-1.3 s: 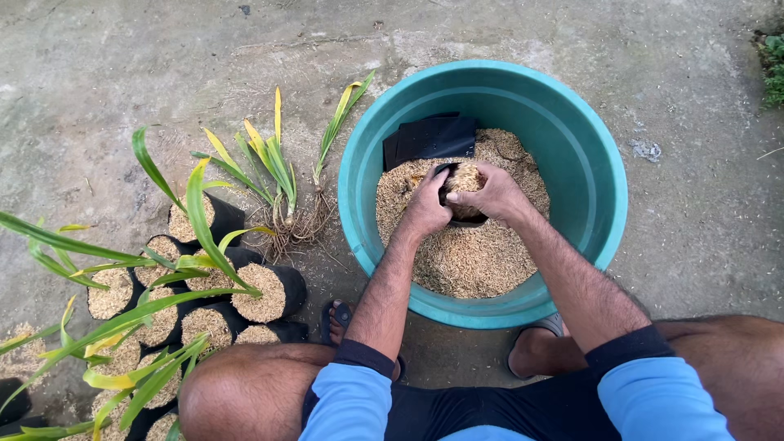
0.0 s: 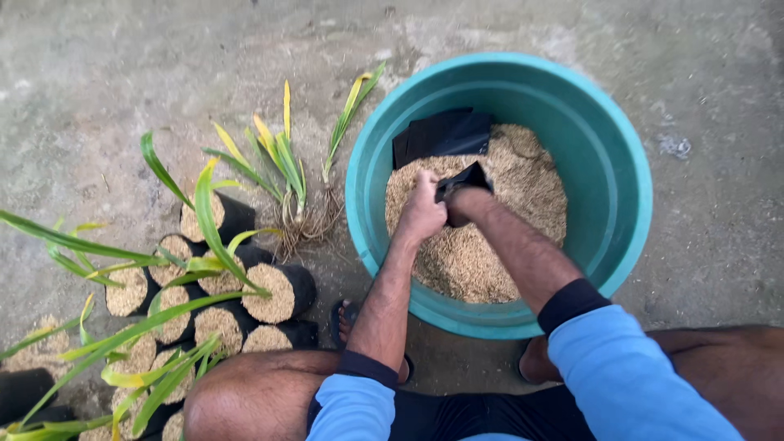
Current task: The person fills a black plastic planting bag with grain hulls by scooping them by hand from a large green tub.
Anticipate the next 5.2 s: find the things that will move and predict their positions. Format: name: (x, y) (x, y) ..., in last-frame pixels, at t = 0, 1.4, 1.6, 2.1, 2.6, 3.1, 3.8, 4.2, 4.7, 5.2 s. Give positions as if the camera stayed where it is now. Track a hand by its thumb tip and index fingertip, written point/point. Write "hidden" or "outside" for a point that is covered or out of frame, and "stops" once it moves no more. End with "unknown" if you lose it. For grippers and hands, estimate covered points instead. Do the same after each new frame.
open black plastic planting bag: (464, 191) (460, 196) (464, 187) (464, 186) (464, 189) (475, 189) (465, 190) (468, 171) (481, 179) (486, 184)
left hand: (445, 207)/(440, 184) (431, 172)/(432, 174) (428, 182)/(427, 184) (454, 176)/(452, 177) (446, 166)/(442, 172) (449, 176)/(444, 180) (437, 167)/(436, 175) (448, 188)/(436, 162) (456, 175)/(451, 179) (467, 179)/(459, 190)
right hand: (450, 219)/(454, 217) (477, 228)/(471, 227) (484, 203)/(482, 207) (466, 209)/(463, 214) (469, 221)/(463, 221) (469, 209)/(466, 213) (486, 215)/(483, 217) (503, 160)/(492, 168) (502, 158)/(494, 167) (473, 223)/(474, 225)

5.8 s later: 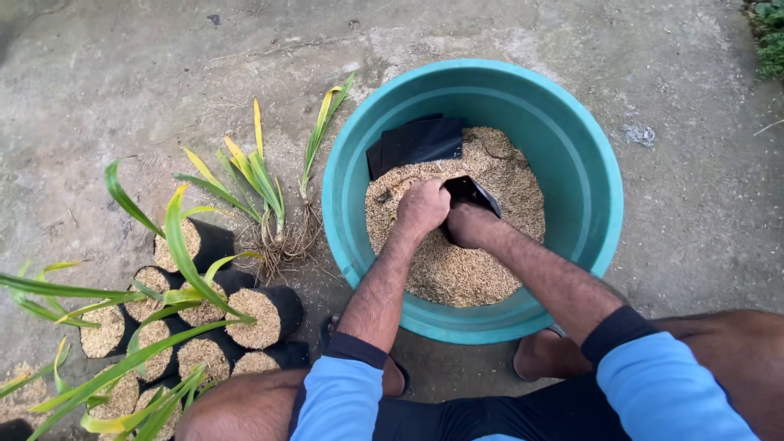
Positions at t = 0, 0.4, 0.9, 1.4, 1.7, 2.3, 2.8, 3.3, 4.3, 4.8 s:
open black plastic planting bag: (467, 203) (463, 208) (465, 202) (461, 204) (458, 205) (449, 182) (434, 190) (440, 199) (453, 206) (467, 203)
left hand: (441, 191)/(440, 197) (430, 195)/(424, 200) (442, 188)/(440, 194) (435, 188)/(436, 199) (432, 210)/(426, 218) (429, 183)/(424, 181) (402, 184)/(406, 183) (403, 191)/(407, 192) (426, 199)/(421, 202) (445, 189)/(442, 197)
right hand: (456, 224)/(456, 229) (451, 220)/(456, 224) (447, 217)/(447, 224) (493, 201)/(495, 174) (487, 184)/(476, 172) (446, 206)/(440, 209) (432, 223)/(430, 224) (437, 223)/(458, 227) (455, 232)/(454, 238) (445, 228)/(443, 229)

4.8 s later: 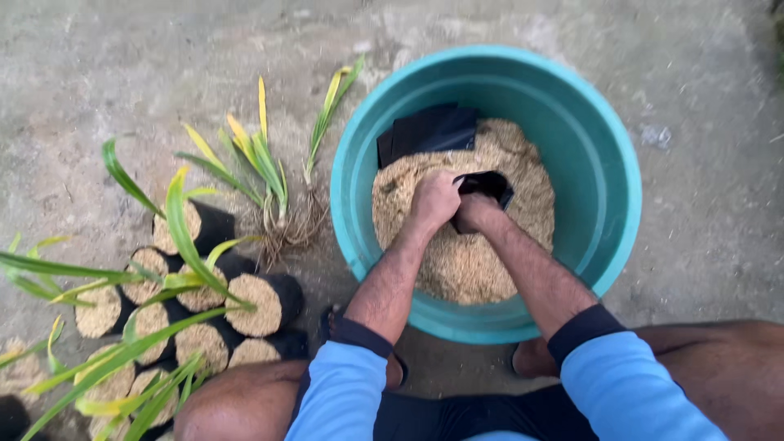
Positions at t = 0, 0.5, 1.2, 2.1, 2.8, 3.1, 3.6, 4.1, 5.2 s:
open black plastic planting bag: (481, 197) (467, 191) (472, 179) (462, 185) (472, 181) (472, 188) (477, 199) (472, 190) (472, 198)
left hand: (459, 182)/(456, 191) (443, 182)/(441, 189) (461, 161)/(460, 165) (440, 181)/(429, 129) (445, 173)/(451, 171) (441, 174)/(441, 175) (444, 183)/(452, 185) (443, 176)/(443, 180) (445, 184)/(458, 130)
right hand: (457, 222)/(455, 223) (477, 225)/(476, 221) (472, 201)/(475, 205) (479, 179)/(477, 186) (456, 214)/(458, 219) (464, 212)/(460, 216) (450, 216)/(455, 216) (478, 217)/(468, 211) (496, 167)/(478, 162)

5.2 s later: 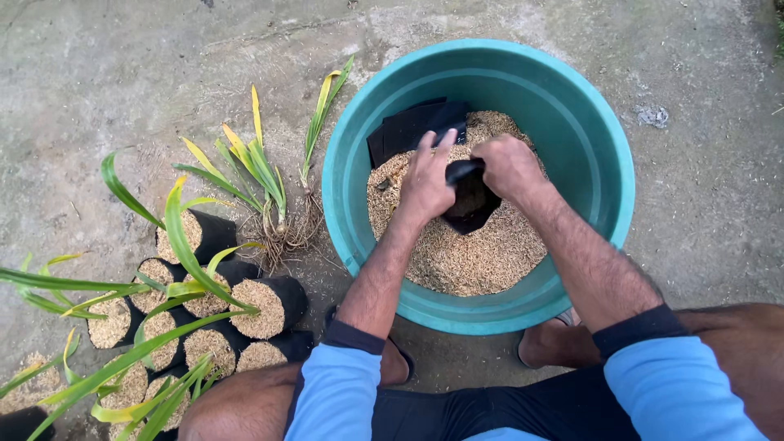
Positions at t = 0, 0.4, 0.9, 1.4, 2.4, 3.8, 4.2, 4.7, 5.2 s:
open black plastic planting bag: (469, 196) (460, 179) (449, 182) (452, 184) (465, 180) (456, 190) (452, 188) (474, 181) (489, 187)
left hand: (440, 183)/(450, 128) (441, 156)/(435, 162) (429, 162)/(428, 161) (432, 165)/(432, 167) (445, 160)/(432, 159) (434, 176)/(425, 178) (424, 166)/(423, 174) (455, 220)/(443, 207) (448, 211)/(449, 212)
right hand: (492, 163)/(473, 160) (449, 203)/(450, 205) (451, 203)/(453, 209) (436, 209)/(439, 213) (446, 205)/(453, 208) (455, 201)/(453, 207) (475, 225)/(465, 203) (468, 181)/(470, 176) (472, 176)/(472, 176)

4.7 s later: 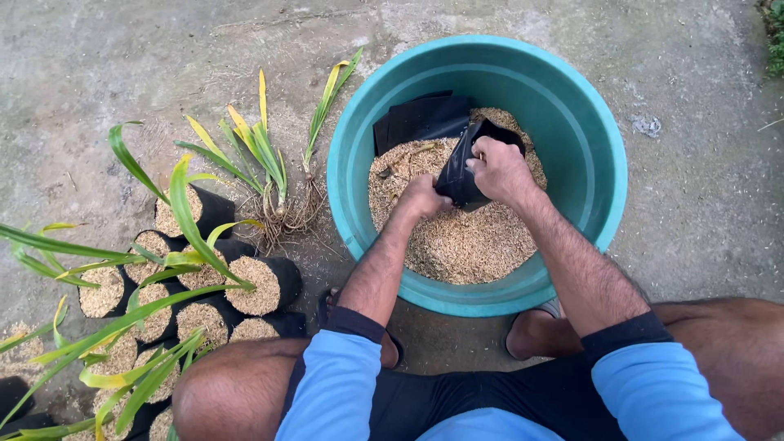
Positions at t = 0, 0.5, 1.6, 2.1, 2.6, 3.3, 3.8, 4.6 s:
open black plastic planting bag: (475, 168) (490, 173) (461, 175) (464, 179) (473, 178) (466, 175) (468, 170) (473, 175)
left hand: (454, 206)/(443, 193) (448, 198)/(449, 199) (452, 173)/(434, 165) (432, 173)/(433, 167) (442, 184)/(454, 168) (440, 180)/(448, 148) (446, 181)/(452, 148) (450, 183)/(454, 150)
right hand: (470, 166)/(472, 162) (474, 162)/(474, 162) (472, 165)/(462, 161) (451, 203)/(446, 207) (462, 194)/(465, 200) (442, 265)/(431, 222) (474, 274)/(459, 250) (516, 205)/(524, 184)

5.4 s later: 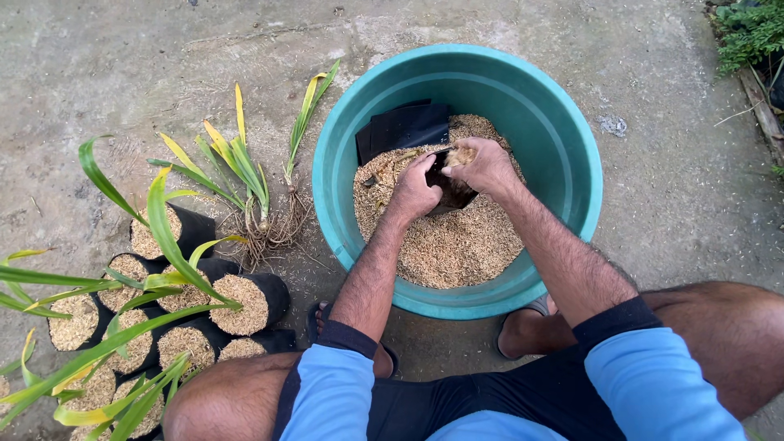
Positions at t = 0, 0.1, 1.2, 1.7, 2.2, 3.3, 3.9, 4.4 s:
left hand: (432, 188)/(435, 156) (432, 188)/(435, 156) (431, 188)/(433, 155) (431, 188)/(434, 156) (428, 186)/(434, 156) (421, 164)/(420, 169) (422, 181)/(412, 183) (432, 164)/(432, 168)
right hand: (448, 169)/(457, 142) (448, 167)/(454, 145) (468, 259)/(459, 242) (461, 175)/(465, 145) (451, 169)/(443, 163) (436, 210)/(436, 214) (475, 198)/(469, 204) (442, 204)/(443, 208)

